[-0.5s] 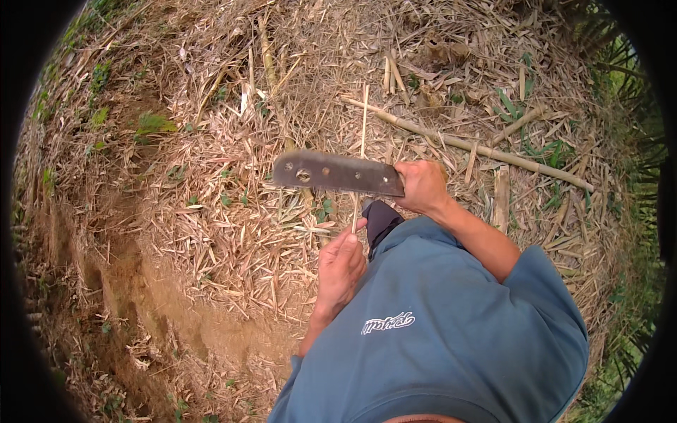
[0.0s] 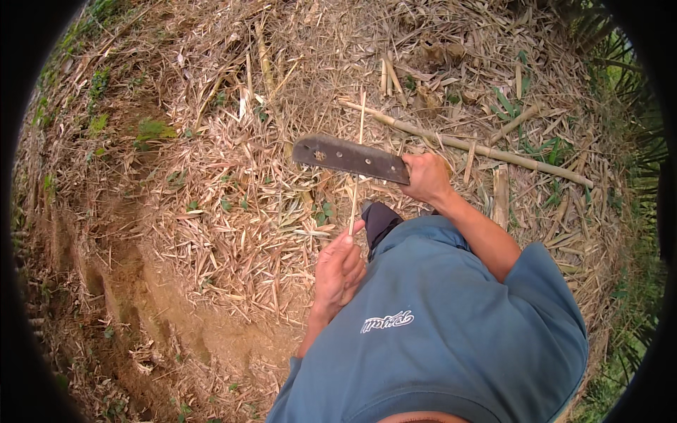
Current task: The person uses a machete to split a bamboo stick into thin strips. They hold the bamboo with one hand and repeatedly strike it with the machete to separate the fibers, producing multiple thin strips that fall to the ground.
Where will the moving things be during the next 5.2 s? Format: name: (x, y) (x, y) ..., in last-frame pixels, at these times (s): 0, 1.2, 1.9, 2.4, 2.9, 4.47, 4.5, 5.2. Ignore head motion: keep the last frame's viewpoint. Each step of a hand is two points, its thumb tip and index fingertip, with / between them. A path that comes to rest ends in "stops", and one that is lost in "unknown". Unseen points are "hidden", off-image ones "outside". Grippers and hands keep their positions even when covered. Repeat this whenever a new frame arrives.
machete with wooden handle: (368, 162) (365, 160) (367, 158) (424, 96) (438, 102) (367, 190) (369, 191) (444, 114)
thin bamboo strip: (355, 180) (361, 184) (364, 185) (377, 189) (356, 209) (363, 145) (367, 145) (370, 165)
left hand: (347, 237)/(362, 225) (340, 248)/(362, 232) (347, 251)/(366, 238) (344, 262)/(366, 251) (315, 248)/(343, 230) (365, 201)/(372, 201) (368, 203)/(375, 206) (357, 231)/(366, 206)
right hand: (399, 176)/(408, 172) (405, 167)/(411, 161) (403, 170)/(409, 165) (417, 120)/(424, 135) (413, 117)/(416, 125) (392, 177)/(404, 172) (391, 178)/(403, 173) (442, 131)/(450, 141)

